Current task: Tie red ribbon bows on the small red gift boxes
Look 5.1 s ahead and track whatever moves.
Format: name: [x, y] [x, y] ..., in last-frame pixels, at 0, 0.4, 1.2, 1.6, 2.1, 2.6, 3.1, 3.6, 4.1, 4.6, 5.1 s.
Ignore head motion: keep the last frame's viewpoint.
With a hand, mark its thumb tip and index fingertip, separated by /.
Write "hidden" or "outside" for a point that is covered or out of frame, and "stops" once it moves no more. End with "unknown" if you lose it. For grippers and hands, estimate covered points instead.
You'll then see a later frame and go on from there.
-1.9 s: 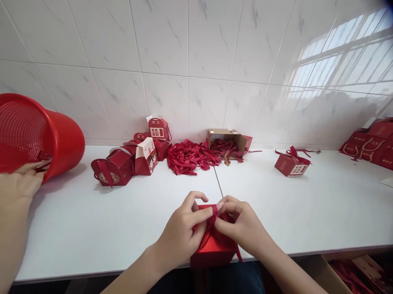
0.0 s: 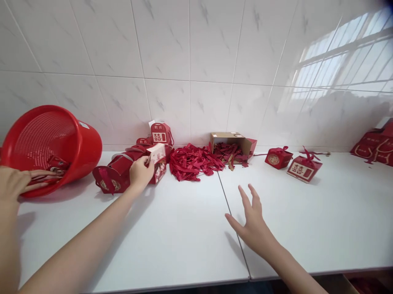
gift box with cartoon wedding couple: [157, 163] [217, 179] [209, 150] [214, 147] [223, 142] [243, 130] [251, 155] [265, 156] [220, 168] [212, 147] [226, 143]
gold handle strap: hidden hidden hidden hidden [225, 152] [307, 156] [258, 186] [257, 188] [250, 170] [225, 173] [209, 172]
left hand: [155, 161]/[154, 160] [210, 182]/[213, 178] [212, 128]/[208, 132] unknown
right hand: [230, 211]/[239, 186] [207, 179]/[214, 163] [216, 137]/[223, 133] [230, 157]/[232, 157] [232, 153]/[234, 154] [260, 144]/[261, 147] [252, 159]/[249, 162] [247, 151]/[242, 159] [232, 142]/[229, 146] [242, 138]/[242, 137] [233, 135]/[227, 140]

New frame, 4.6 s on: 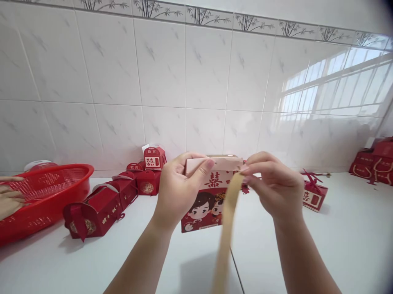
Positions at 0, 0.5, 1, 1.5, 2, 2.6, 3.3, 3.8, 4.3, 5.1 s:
gift box with cartoon wedding couple: [208, 196] [224, 191] [229, 197] [226, 189] [225, 181] [233, 176] [234, 177] [230, 177] [227, 178] [227, 177]
gold handle strap: [227, 225] [206, 222] [201, 175] [188, 168] [206, 168] [211, 186] [211, 187] [207, 197] [205, 196] [205, 186]
left hand: [213, 161]/[210, 166] [225, 167]/[227, 168] [216, 166]/[222, 155] [180, 146]/[178, 137] [203, 158]/[212, 158] [210, 169]/[224, 169] [218, 172]/[231, 174] [219, 177]/[223, 184] [220, 171]/[230, 179] [229, 186]/[235, 190]
right hand: [244, 174]/[244, 174] [233, 169]/[226, 176] [235, 164]/[243, 163] [226, 187]/[243, 190] [229, 187]/[251, 200] [232, 180]/[246, 195] [233, 178]/[245, 194] [228, 182]/[240, 201] [230, 185]/[239, 198] [227, 184]/[234, 192]

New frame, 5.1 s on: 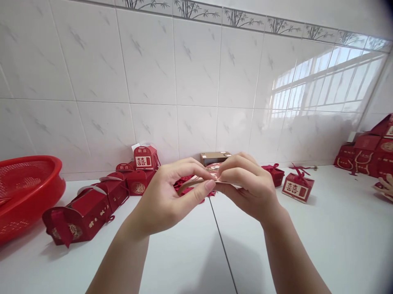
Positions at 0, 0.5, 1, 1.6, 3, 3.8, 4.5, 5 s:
gift box with cartoon wedding couple: [213, 174] [216, 169] [218, 174] [220, 180] [254, 138] hidden hidden hidden
gold handle strap: [190, 184] [198, 181] [202, 175] [206, 182] [278, 126] hidden hidden hidden
left hand: [214, 183]/[221, 186] [188, 156]/[224, 170] [194, 160]/[224, 167] [198, 191]/[225, 181] [195, 157]/[178, 136] [201, 164]/[187, 144] [194, 191]/[184, 178] [216, 213]/[222, 210]
right hand: [214, 181]/[220, 189] [217, 176]/[224, 182] [219, 171]/[230, 179] [215, 177]/[216, 169] [263, 147]/[267, 146] [238, 163]/[234, 159] [240, 186]/[250, 177] [227, 199]/[225, 183]

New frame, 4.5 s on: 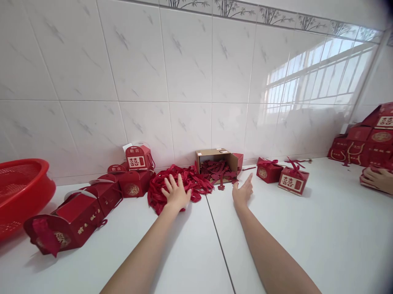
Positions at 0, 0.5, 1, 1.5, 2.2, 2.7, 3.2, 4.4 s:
red ribbon strip: hidden hidden hidden [159, 283] outside outside outside outside
red gift box with round gold emblem: hidden hidden hidden [317, 238] [317, 238] [317, 238] [299, 218] [133, 277]
left hand: [189, 190]/[179, 177] [212, 212]/[218, 207] [184, 218]/[180, 210] outside/[176, 291] outside outside outside unknown
right hand: [236, 182]/[246, 173] [223, 196]/[221, 180] [220, 221]/[224, 208] outside/[218, 275] outside/[215, 285] [274, 269]/[274, 257] [327, 198]/[306, 197] outside/[317, 270]

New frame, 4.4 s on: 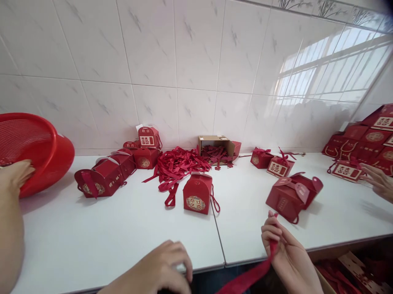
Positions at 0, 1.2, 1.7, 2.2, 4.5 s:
red ribbon strip: [252, 276] [235, 186] [326, 239] hidden [312, 240]
red gift box with double-happiness label: [287, 198] [287, 198] [187, 225] [158, 215] [112, 188]
red gift box with double-happiness label: hidden [325, 202] [317, 199] [224, 184] [171, 176]
left hand: outside [168, 228]/[142, 201] [185, 245]/[154, 217] [145, 230]/[124, 212] [131, 229]/[117, 217]
right hand: [271, 224]/[269, 213] [235, 187]/[232, 184] [340, 195]/[342, 192] [240, 173]/[235, 179] [296, 184]/[305, 189]

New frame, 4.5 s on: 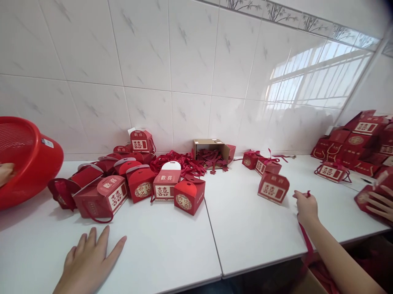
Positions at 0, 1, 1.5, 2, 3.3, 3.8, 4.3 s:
red ribbon strip: [306, 243] [311, 229] [290, 240] [288, 234] [250, 264] [236, 259] [289, 245]
red gift box with double-happiness label: hidden [291, 170] [252, 189] [203, 216] [180, 247] [109, 230] hidden
red gift box with round gold emblem: hidden [287, 196] [287, 196] [281, 195] [222, 228] [152, 215] [152, 215]
stacked pair of red gift boxes: hidden hidden hidden hidden [348, 168] [348, 168] [285, 163]
left hand: [121, 243]/[104, 229] [122, 240]/[105, 227] [122, 242]/[104, 229] [122, 242]/[105, 228] [174, 267]/[166, 234] [112, 241]/[73, 224] unknown
right hand: [290, 187]/[298, 192] [289, 179]/[313, 176] [253, 204]/[256, 191] [287, 181]/[300, 188] [229, 204]/[228, 210] [221, 203]/[226, 193] [266, 178]/[294, 180]

